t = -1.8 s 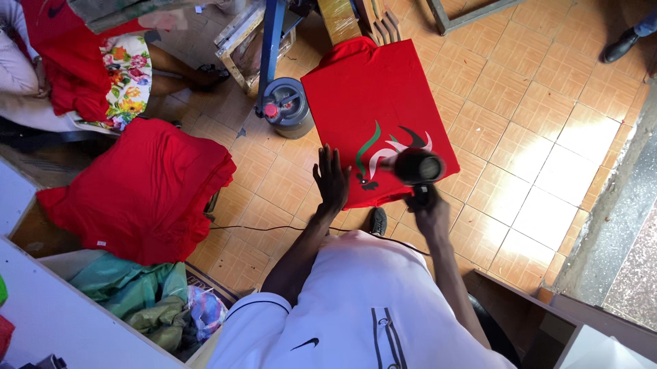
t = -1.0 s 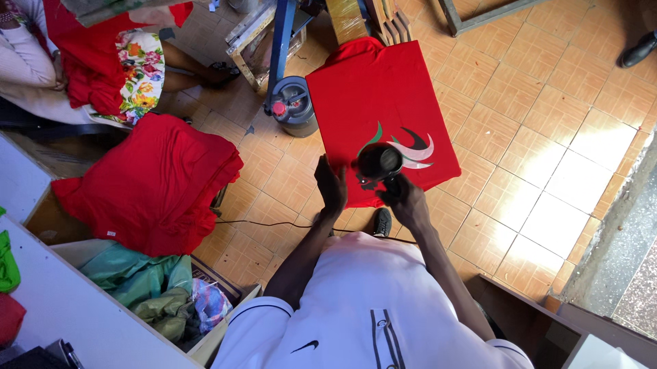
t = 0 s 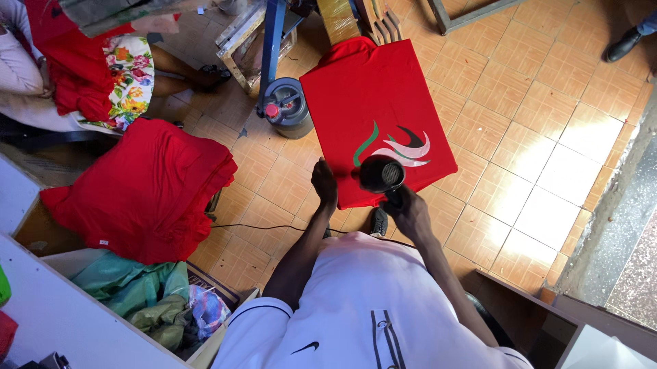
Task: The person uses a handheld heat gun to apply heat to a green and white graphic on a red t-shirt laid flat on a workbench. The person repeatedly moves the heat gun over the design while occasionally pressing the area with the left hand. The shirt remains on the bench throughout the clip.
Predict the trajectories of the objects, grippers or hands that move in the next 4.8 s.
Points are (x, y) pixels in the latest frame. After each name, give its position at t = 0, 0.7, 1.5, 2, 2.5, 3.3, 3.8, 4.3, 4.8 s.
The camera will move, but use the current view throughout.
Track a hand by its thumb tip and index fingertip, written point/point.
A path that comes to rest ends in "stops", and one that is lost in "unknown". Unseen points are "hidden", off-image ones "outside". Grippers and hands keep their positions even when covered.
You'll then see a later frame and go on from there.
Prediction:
black hair dryer (heat gun): (381, 175) (472, 170) (450, 143) (426, 139) (373, 176) (454, 155) (379, 146) (399, 110) (383, 155)
left hand: (319, 157)/(330, 168) (334, 152)/(343, 170) (372, 181)/(344, 157) (362, 175)/(341, 154) (329, 168)/(315, 154) (332, 162)/(333, 173) (322, 166)/(330, 177) (318, 165)/(326, 175) (323, 164)/(328, 173)
right hand: (380, 203)/(394, 197) (444, 191)/(455, 196) (428, 169)/(439, 171) (408, 167)/(421, 164) (373, 203)/(388, 197) (432, 180)/(443, 185) (376, 176)/(390, 170) (388, 136)/(402, 136) (377, 186)/(390, 178)

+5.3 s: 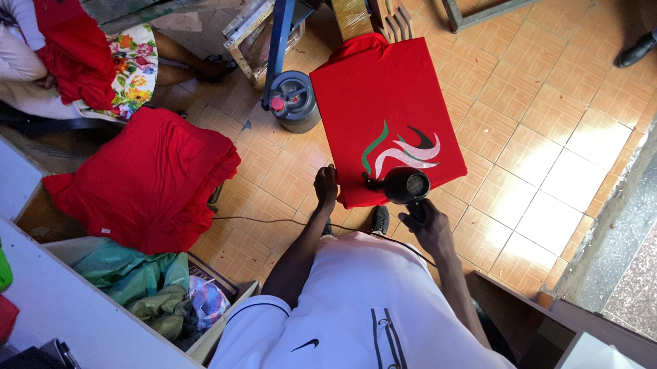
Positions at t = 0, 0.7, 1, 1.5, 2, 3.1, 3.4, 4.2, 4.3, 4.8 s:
black hair dryer (heat gun): (404, 187) (477, 149) (457, 133) (456, 127) (471, 158) (387, 154) (386, 182) (415, 170) (428, 163) (413, 165)
left hand: (331, 163)/(335, 174) (329, 163)/(335, 174) (321, 164)/(330, 180) (330, 161)/(328, 170) (337, 161)/(337, 170) (334, 163)/(334, 173) (326, 164)/(325, 171) (372, 184)/(349, 158) (370, 182)/(348, 157) (376, 191)/(355, 163)
right hand: (395, 216)/(411, 216) (455, 171)/(464, 177) (435, 158)/(447, 159) (438, 151)/(451, 154) (448, 180)/(459, 188) (383, 182)/(397, 178) (382, 209)/(400, 206) (408, 195)/(423, 195) (417, 191)/(430, 193) (404, 193)/(417, 195)

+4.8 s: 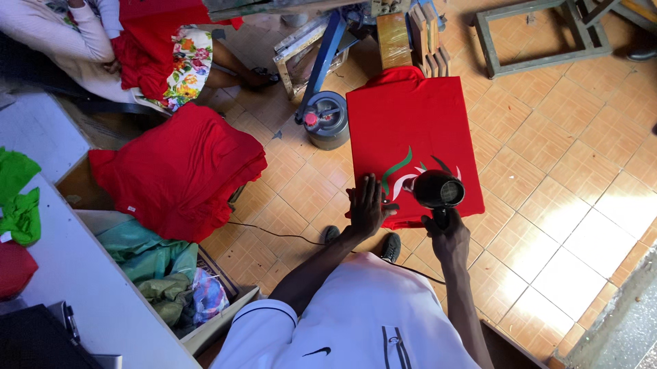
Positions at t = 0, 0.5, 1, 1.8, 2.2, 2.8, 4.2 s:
left hand: (396, 213)/(379, 182) (376, 190)/(354, 170) (379, 191)/(369, 175) (374, 190)/(354, 176) (365, 203)/(365, 207) (362, 190)/(365, 196) (347, 180)/(352, 192)
right hand: (424, 216)/(437, 221) (417, 222)/(428, 226) (428, 218)/(438, 223) (414, 223)/(424, 226) (417, 221)/(427, 225) stops

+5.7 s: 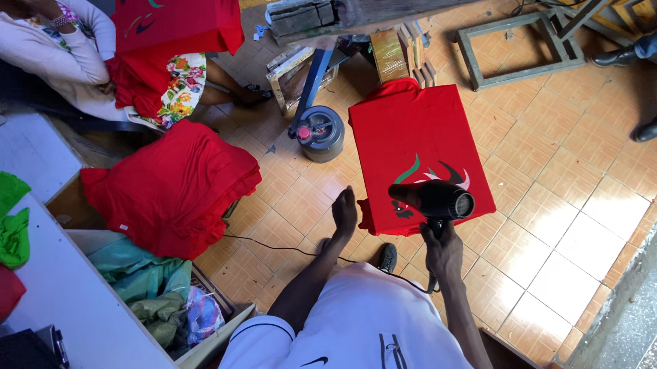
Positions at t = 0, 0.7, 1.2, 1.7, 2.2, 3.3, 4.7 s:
black hair dryer (heat gun): (439, 201) (457, 207) (475, 200) (462, 200) (420, 210) (453, 199) (434, 206)
left hand: (349, 187)/(354, 200) (393, 227)/(376, 195) (388, 220)/(365, 191) (372, 204)/(342, 190) (360, 195)/(354, 186) (360, 201)/(355, 189) (368, 199)/(363, 183)
right hand: (423, 225)/(432, 225) (437, 231)/(441, 233) (448, 224)/(456, 228) (442, 226)/(451, 221) (411, 239)/(426, 235) (434, 222)/(446, 219) (416, 233)/(427, 230)

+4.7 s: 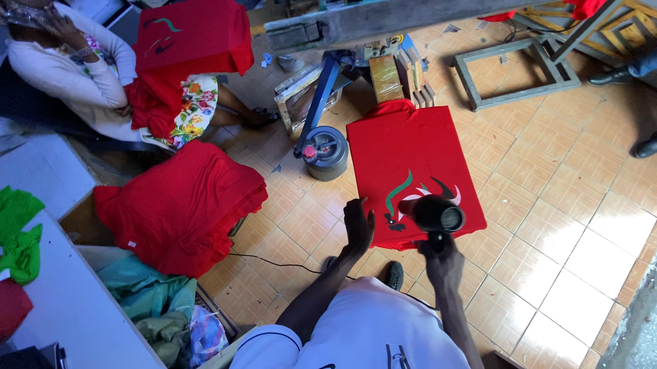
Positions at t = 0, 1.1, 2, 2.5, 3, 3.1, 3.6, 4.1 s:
black hair dryer (heat gun): (436, 215) (450, 212) (508, 231) (490, 224) (472, 209) (472, 211) (471, 215) (460, 207)
left hand: (372, 211)/(367, 195) (395, 232)/(386, 204) (435, 253)/(438, 219) (422, 236)/(425, 214) (414, 216)/(404, 215) (414, 216)/(400, 220) (409, 218)/(398, 229) (402, 222)/(392, 230)
right hand: (419, 242)/(430, 239) (430, 238)/(441, 230) (474, 248)/(484, 244) (460, 248)/(469, 244) (446, 237)/(454, 231) (447, 238)/(455, 232) (446, 241)/(455, 233) (439, 233)/(446, 234)

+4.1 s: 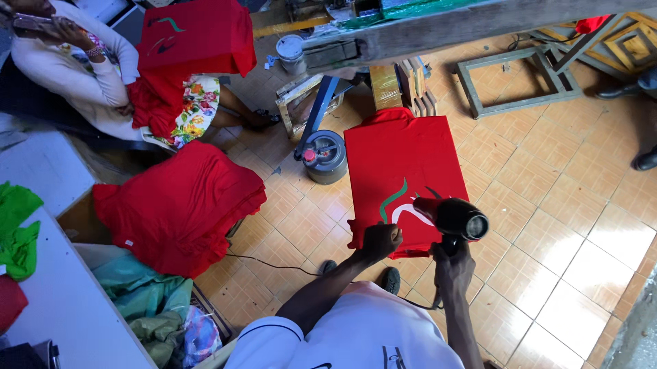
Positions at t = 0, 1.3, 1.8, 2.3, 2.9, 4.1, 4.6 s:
black hair dryer (heat gun): (458, 219) (451, 221) (437, 226) (441, 221) (452, 226) (514, 271) (513, 255)
red printed t-shirt on platen: (407, 183) (407, 183) (407, 183) (393, 186) (311, 180) (269, 62) (269, 62)
red printed t-shirt on platen: hidden hidden hidden hidden (555, 59) (555, 59) (444, 167)
left hand: (400, 231)/(390, 240) (398, 235)/(385, 205) (381, 217)/(357, 197) (371, 209)/(350, 193) (376, 209)/(360, 192) (423, 229)/(417, 209) (421, 232)/(409, 209)
right hand: (437, 245)/(444, 246) (433, 249)/(440, 246) (425, 257)/(431, 248) (427, 250)/(436, 241) (435, 252)/(441, 246) (482, 282)/(488, 289) (484, 273)/(487, 275)

